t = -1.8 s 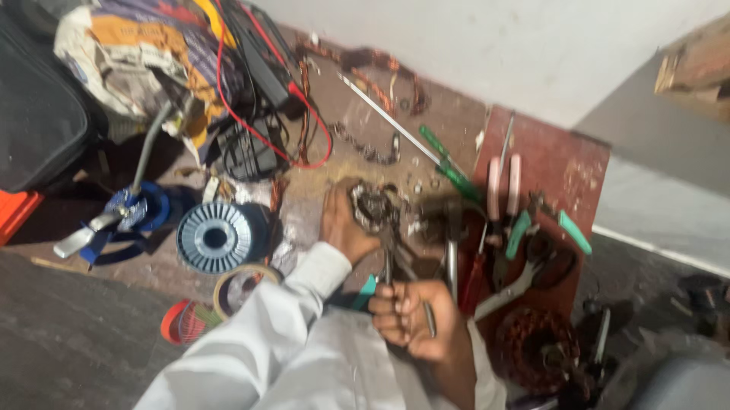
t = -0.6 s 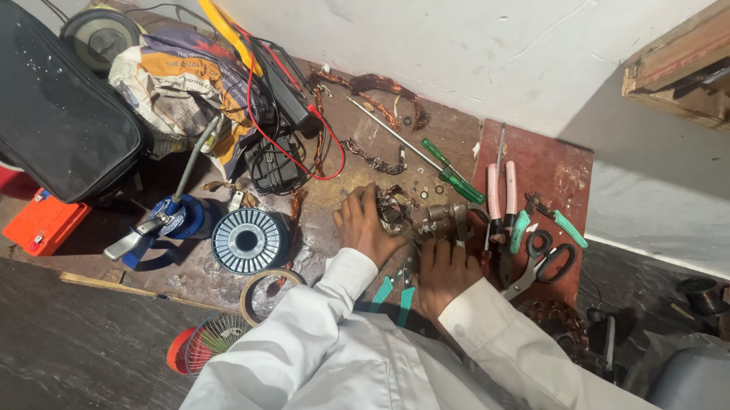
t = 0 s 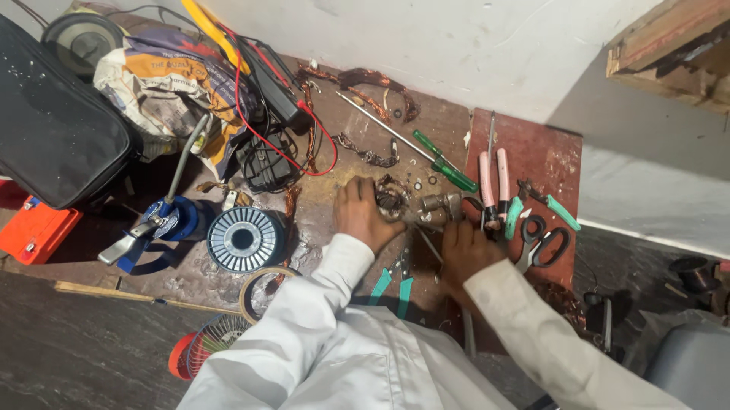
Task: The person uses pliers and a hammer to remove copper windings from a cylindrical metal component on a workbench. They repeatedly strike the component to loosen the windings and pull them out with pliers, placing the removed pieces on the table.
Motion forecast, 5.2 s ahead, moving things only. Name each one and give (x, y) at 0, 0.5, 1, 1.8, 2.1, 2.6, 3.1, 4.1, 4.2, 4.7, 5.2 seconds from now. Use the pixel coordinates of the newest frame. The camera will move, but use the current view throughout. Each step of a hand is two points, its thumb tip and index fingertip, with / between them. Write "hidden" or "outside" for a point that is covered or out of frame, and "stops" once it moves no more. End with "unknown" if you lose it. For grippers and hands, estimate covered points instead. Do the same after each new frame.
bare steel pliers: (427, 236) (429, 225) (422, 220) (429, 208) (427, 218) (420, 225) (414, 220) (415, 220) (415, 217) (426, 213) (418, 228)
left hand: (402, 224)/(367, 176) (396, 220)/(369, 174) (395, 214)/(372, 177) (395, 219)/(380, 157) (395, 223)/(373, 172) (397, 223)/(375, 169) (395, 211)/(363, 164) (395, 212)/(371, 164) (393, 218)/(367, 168) stops
right hand: (453, 265)/(456, 234) (455, 258)/(462, 234) (448, 262)/(452, 239) (464, 220)/(460, 201) (457, 244)/(460, 223) (447, 262)/(447, 248) (432, 255)/(436, 236) (434, 251)/(436, 238) (437, 247)/(438, 234) (449, 240)/(452, 217) (432, 264)/(412, 245)

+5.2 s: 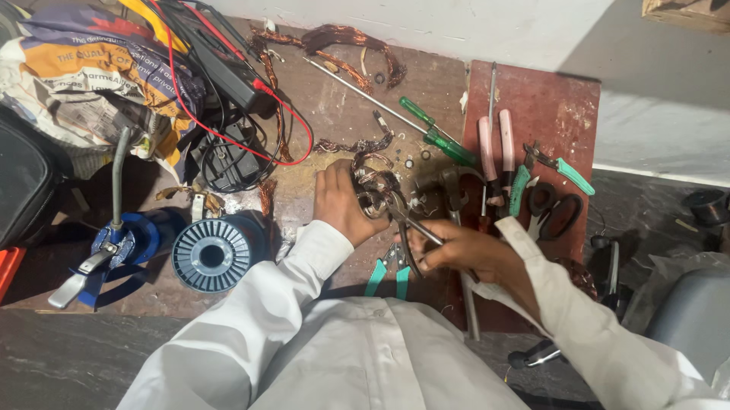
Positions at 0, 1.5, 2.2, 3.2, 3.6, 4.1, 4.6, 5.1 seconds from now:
cylindrical metal stator with copper windings: (372, 192) (376, 197) (375, 200) (370, 217) (363, 212) (368, 210) (356, 190) (357, 197)
bare steel pliers: (408, 225) (414, 239) (405, 238) (395, 262) (387, 261) (397, 254) (393, 248) (388, 239)
left hand: (383, 214)/(348, 161) (385, 225)/(350, 167) (383, 225)/(351, 170) (354, 210)/(363, 195) (339, 212)/(353, 195) (353, 207)/(356, 194) (381, 217)/(322, 166) (376, 221)/(335, 175)
right hand: (427, 267)/(404, 245) (431, 275)/(429, 262) (398, 272)/(396, 255) (426, 275)/(411, 283) (413, 277)/(411, 286) (418, 268)/(379, 269) (405, 275)/(389, 268) (397, 268)/(386, 266)

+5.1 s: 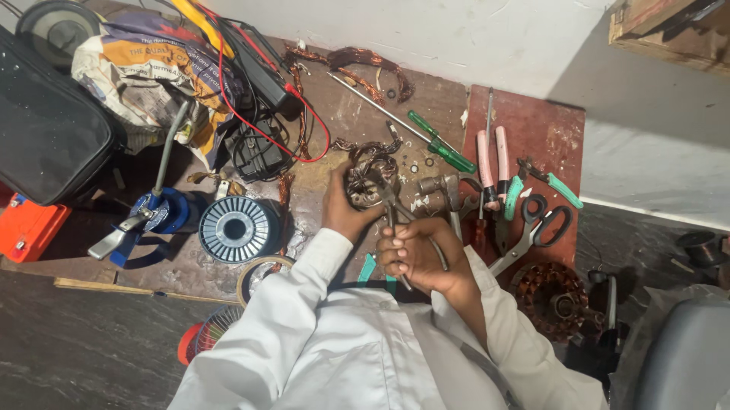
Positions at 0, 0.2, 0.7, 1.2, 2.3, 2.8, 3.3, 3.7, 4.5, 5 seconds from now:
cylindrical metal stator with copper windings: (368, 182) (370, 182) (363, 181) (347, 169) (358, 175) (354, 177) (361, 176) (360, 176) (366, 185) (375, 196)
bare steel pliers: (396, 210) (393, 211) (422, 232) (399, 220) (390, 215) (394, 214) (396, 224) (395, 228) (400, 218) (407, 225)
left hand: (384, 205)/(351, 162) (359, 191)/(352, 187) (337, 172)/(345, 190) (318, 178)/(330, 192) (364, 197)/(340, 147) (369, 195)/(338, 147) (370, 200)/(348, 149) (369, 200)/(347, 149) (373, 209)/(355, 162) (377, 222)/(370, 176)
right hand: (403, 236)/(393, 233) (397, 238)/(384, 234) (418, 257)/(408, 240) (398, 251)/(373, 228) (423, 223)/(381, 204) (420, 227)/(390, 201) (394, 243)/(404, 237) (386, 255)/(409, 229) (412, 254)/(390, 230) (419, 257)/(401, 237)

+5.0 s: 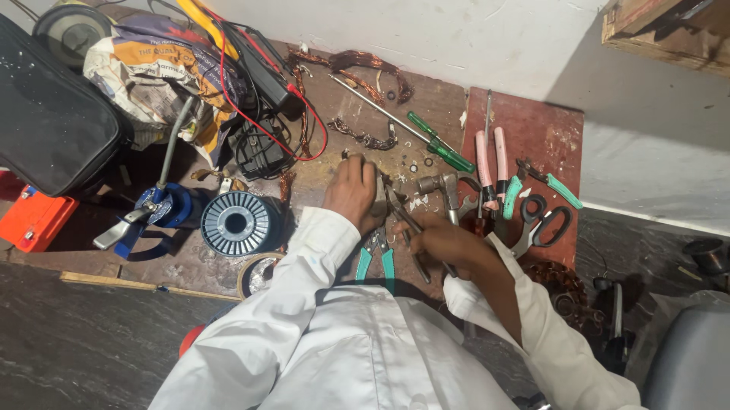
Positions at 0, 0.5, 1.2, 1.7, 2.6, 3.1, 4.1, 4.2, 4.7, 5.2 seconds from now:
cylindrical metal stator with copper windings: (373, 191) (373, 194) (382, 194) (379, 195) (385, 197) (391, 201) (387, 197) (384, 197) (389, 200) (389, 205)
bare steel pliers: (405, 220) (399, 213) (406, 228) (405, 221) (413, 214) (417, 221) (415, 219) (423, 222) (423, 219) (420, 233)
left hand: (375, 217)/(368, 171) (379, 218)/(368, 170) (396, 216)/(383, 174) (394, 218)/(377, 165) (392, 221)/(386, 179) (402, 225)/(387, 180) (404, 212)/(380, 176) (401, 218)/(384, 179) (407, 228)/(390, 175) (399, 231)/(378, 154)
right hand: (416, 251)/(399, 232) (405, 234)/(408, 228) (401, 263)/(397, 247) (410, 259)/(404, 249) (415, 250)/(415, 239) (415, 254)/(410, 242) (422, 246)/(424, 225) (441, 253)/(442, 214) (438, 243)/(443, 240) (428, 260)/(429, 255)

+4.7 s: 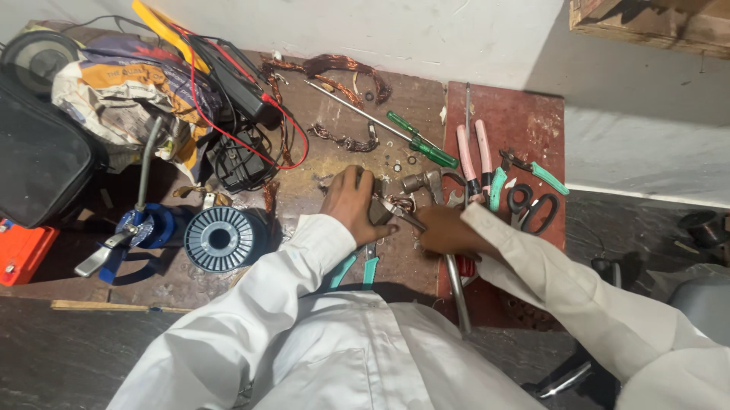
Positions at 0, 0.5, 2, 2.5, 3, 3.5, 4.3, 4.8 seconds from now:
left hand: (391, 230)/(369, 179) (384, 234)/(357, 158) (382, 237)/(369, 155) (371, 237)/(370, 187) (369, 222)/(372, 185) (369, 209)/(359, 176) (366, 208)/(350, 179) (373, 233)/(362, 187)
right hand: (424, 242)/(430, 238) (416, 259)/(418, 254) (416, 260)/(412, 250) (422, 251)/(420, 243) (420, 260)/(413, 246) (407, 240)/(406, 241) (401, 246)/(394, 237) (422, 240)/(418, 237)

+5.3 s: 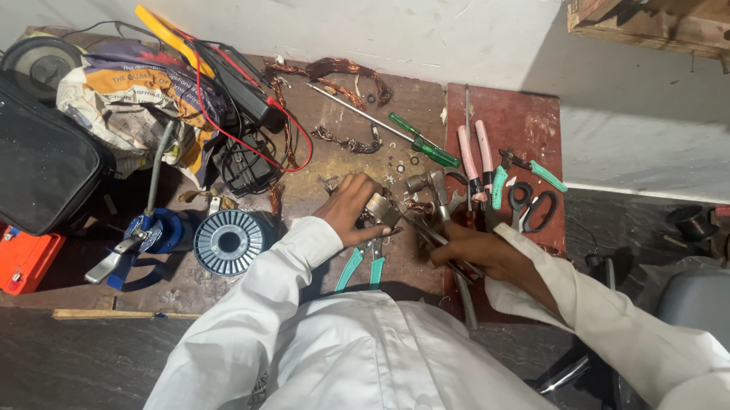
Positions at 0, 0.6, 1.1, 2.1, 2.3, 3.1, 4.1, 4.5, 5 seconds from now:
cylindrical metal stator with copper windings: (381, 210) (385, 215) (387, 217) (371, 195) (369, 190) (369, 195) (367, 202) (376, 206) (382, 213)
bare steel pliers: (431, 236) (430, 242) (428, 240) (409, 214) (405, 214) (433, 222) (423, 257) (430, 246) (422, 242)
left hand: (385, 233)/(376, 191) (385, 242)/(392, 201) (388, 241)/(391, 198) (381, 203)/(364, 182) (379, 197)/(360, 177) (376, 205)/(364, 180) (377, 215)/(365, 188) (382, 224)/(375, 192) (390, 237)/(382, 192)
right hand: (436, 263)/(434, 249) (449, 272)/(442, 267) (438, 266)/(448, 265) (418, 242)/(427, 241) (414, 244)/(424, 237) (452, 244)/(445, 237) (435, 291)/(415, 267) (448, 287)/(421, 259) (436, 271)/(430, 257)

